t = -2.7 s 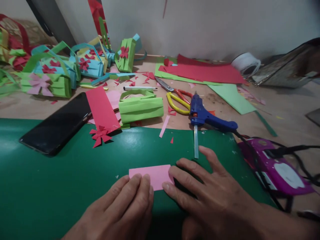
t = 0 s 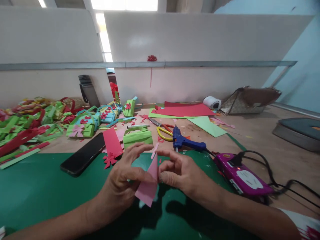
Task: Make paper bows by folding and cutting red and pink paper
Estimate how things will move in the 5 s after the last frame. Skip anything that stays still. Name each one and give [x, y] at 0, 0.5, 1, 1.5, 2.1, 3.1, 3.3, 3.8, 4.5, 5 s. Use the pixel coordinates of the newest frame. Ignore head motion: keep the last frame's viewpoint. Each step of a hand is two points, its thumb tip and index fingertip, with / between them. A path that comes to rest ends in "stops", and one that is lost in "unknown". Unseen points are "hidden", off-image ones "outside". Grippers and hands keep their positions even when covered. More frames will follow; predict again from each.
pink folded paper: [149, 183] [155, 176] [153, 175] [159, 172] [160, 175] [162, 179] [161, 179] [162, 179] [162, 181] [161, 182]
left hand: [152, 174]/[155, 185] [163, 165]/[163, 171] [162, 166]/[162, 169] [165, 169]/[168, 170] [171, 178]/[173, 182] [170, 177]/[170, 187] [168, 176]/[169, 187] [166, 175]/[169, 190] [169, 177]/[171, 193] [169, 176]/[169, 192]
right hand: [156, 174]/[153, 154] [162, 168]/[159, 147] [167, 187]/[158, 193] [162, 171]/[164, 179] [166, 168]/[169, 177] [167, 171]/[171, 181] [166, 171]/[169, 182] stops

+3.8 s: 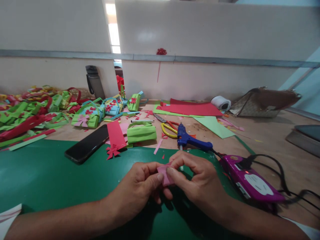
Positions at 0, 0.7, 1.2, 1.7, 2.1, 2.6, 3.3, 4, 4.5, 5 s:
pink folded paper: [166, 175] [166, 177] [165, 178] [167, 179] [165, 172] [170, 165] [168, 177] [170, 171] [165, 175] [169, 171]
left hand: [171, 171]/[173, 186] [175, 173]/[175, 189] [174, 172]/[173, 189] [173, 172]/[175, 186] [171, 173]/[163, 193] [170, 172]/[164, 179] [167, 170]/[161, 179] [170, 175]/[161, 186] [166, 170]/[162, 179] [174, 174]/[163, 185]
right hand: [171, 168]/[175, 179] [170, 168]/[174, 180] [168, 168]/[173, 180] [171, 168]/[172, 162] [165, 169]/[166, 173] [171, 159]/[175, 170] [167, 167]/[173, 181] [171, 161]/[174, 174] [166, 167]/[170, 179] [169, 161]/[173, 174]

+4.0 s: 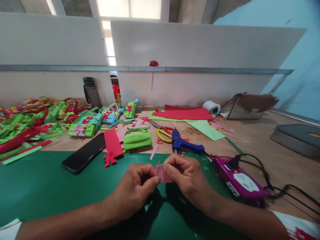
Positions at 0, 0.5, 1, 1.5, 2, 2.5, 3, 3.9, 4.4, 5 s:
pink folded paper: [163, 174] [159, 178] [162, 174] [159, 164] [155, 179] [154, 171] [155, 174] [155, 172] [162, 183] [145, 169]
left hand: [163, 177]/[156, 189] [159, 173]/[156, 182] [167, 176]/[158, 188] [161, 168]/[155, 178] [163, 171]/[160, 174] [158, 159]/[160, 174] [157, 159]/[164, 174] [154, 160]/[154, 176] [155, 173]/[169, 168] [137, 180]/[139, 186]
right hand: [164, 164]/[167, 176] [159, 170]/[164, 182] [162, 164]/[166, 177] [164, 155]/[165, 170] [164, 167]/[164, 176] [162, 163]/[162, 166] [161, 159]/[162, 171] [160, 170]/[162, 144] [168, 170]/[160, 142] [164, 178]/[159, 166]

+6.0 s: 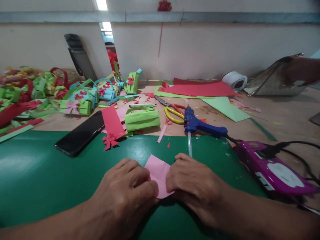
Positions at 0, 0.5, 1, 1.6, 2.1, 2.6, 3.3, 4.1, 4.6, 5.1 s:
pink folded paper: [158, 176] [160, 172] [163, 172] [162, 166] stops
left hand: [153, 190]/[157, 193] [155, 179]/[152, 192] [155, 172]/[149, 185] [154, 165]/[151, 178] [155, 163]/[152, 175] [154, 164]/[151, 176] [154, 161]/[150, 174] [155, 159]/[151, 171] stops
right hand: [174, 186]/[175, 202] [174, 175]/[162, 160] [184, 177]/[184, 184] [184, 180]/[174, 173] [175, 194]/[173, 173] [181, 191]/[176, 176] [187, 185]/[175, 177] [187, 179]/[175, 174] [183, 186]/[176, 175] [182, 182]/[176, 175]

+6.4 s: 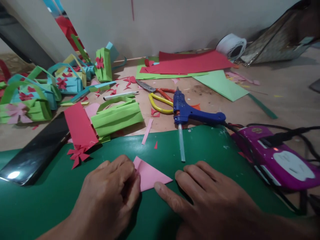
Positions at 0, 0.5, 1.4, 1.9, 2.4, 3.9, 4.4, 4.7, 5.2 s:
pink folded paper: [147, 175] [147, 175] [147, 175] [149, 174] [145, 175] [135, 182] [120, 178] [115, 197] [137, 191]
left hand: [136, 172]/[134, 188] [136, 172]/[134, 188] [135, 172]/[139, 183] [146, 215]/[145, 184] outside/[150, 190] [103, 226]/[116, 212] [104, 191]/[111, 199] [113, 185]/[128, 214] [103, 230]/[133, 229]
right hand: [163, 218]/[159, 187] [174, 197]/[169, 184] [179, 198]/[174, 190] [168, 218]/[169, 191] outside/[162, 185] [170, 184]/[170, 186] unknown

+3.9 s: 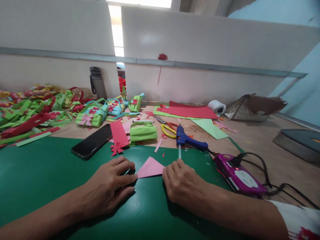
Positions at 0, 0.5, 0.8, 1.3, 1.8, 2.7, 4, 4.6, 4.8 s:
pink folded paper: [151, 169] [151, 154] [149, 159] [153, 171] stops
left hand: [133, 185]/[138, 183] [145, 156]/[143, 166] [146, 158]/[152, 171] [136, 182]/[150, 187] [147, 185]/[146, 188] [143, 178]/[140, 184] [140, 178]/[139, 185] [143, 176]/[139, 181] [143, 176]/[138, 182]
right hand: [171, 175]/[170, 179] [170, 166]/[165, 156] [155, 179]/[154, 164] [158, 172]/[160, 180] [158, 179]/[163, 184] [158, 173]/[163, 180] [158, 174]/[163, 179] [158, 173]/[164, 179] [157, 173]/[162, 178]

